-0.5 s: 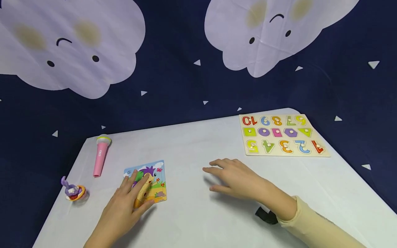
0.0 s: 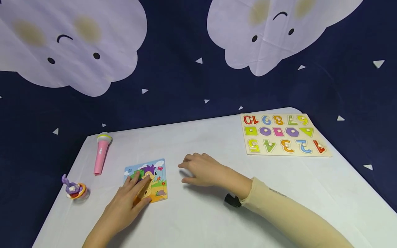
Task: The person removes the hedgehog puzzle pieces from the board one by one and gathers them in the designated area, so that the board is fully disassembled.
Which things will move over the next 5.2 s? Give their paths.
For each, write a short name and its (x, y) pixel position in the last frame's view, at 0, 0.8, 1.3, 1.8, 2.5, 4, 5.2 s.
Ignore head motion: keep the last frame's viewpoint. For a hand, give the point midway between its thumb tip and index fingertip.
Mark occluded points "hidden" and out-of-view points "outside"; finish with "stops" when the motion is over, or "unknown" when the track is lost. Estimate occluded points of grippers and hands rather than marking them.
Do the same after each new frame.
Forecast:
right hand: (181, 175) (160, 168) (159, 169) (159, 169) (159, 169) (158, 169) (165, 166)

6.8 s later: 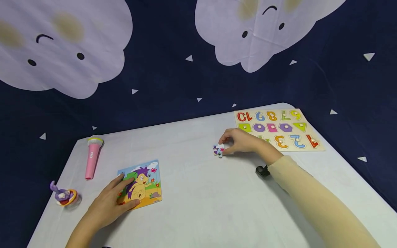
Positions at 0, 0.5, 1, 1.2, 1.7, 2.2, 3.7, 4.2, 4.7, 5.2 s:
right hand: (222, 150) (223, 151) (222, 151) (222, 151) (203, 149) (166, 165) (144, 173) (146, 176) (146, 175) (144, 171)

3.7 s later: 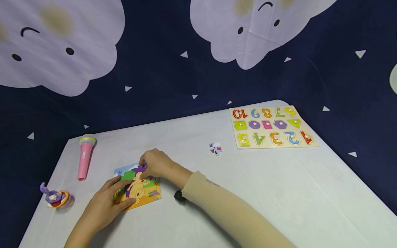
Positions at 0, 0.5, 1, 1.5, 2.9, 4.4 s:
puzzle piece with purple hedgehog spikes: (136, 170) (136, 170) (136, 170) (136, 169) (151, 159) (195, 150)
right hand: (140, 172) (142, 175) (141, 174) (140, 170) (157, 157) (201, 149)

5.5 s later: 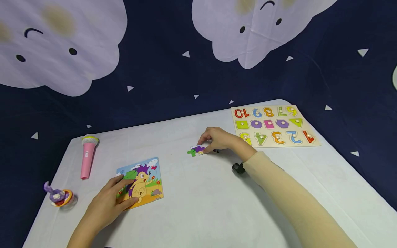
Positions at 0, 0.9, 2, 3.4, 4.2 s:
left hand: (137, 190) (137, 190) (132, 198) stops
right hand: (202, 150) (196, 146) (143, 173) (129, 174) (134, 172)

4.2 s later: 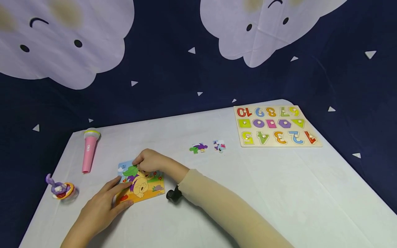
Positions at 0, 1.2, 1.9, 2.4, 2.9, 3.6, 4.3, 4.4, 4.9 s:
puzzle piece with blue sky and green bush: (126, 169) (126, 169) (126, 169) (126, 168) (126, 169) (133, 164) (158, 151) (162, 151) (173, 150)
right hand: (136, 167) (132, 167) (132, 166) (131, 165) (130, 164) (136, 159) (162, 147) (165, 146) (178, 147)

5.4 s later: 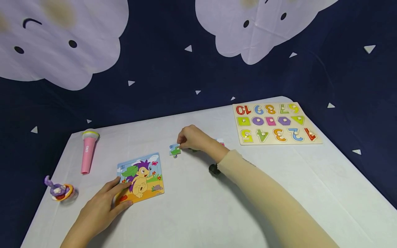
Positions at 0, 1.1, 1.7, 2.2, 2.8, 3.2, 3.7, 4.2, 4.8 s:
right hand: (180, 147) (180, 148) (180, 148) (180, 148) (168, 155) (159, 170) (156, 174) stops

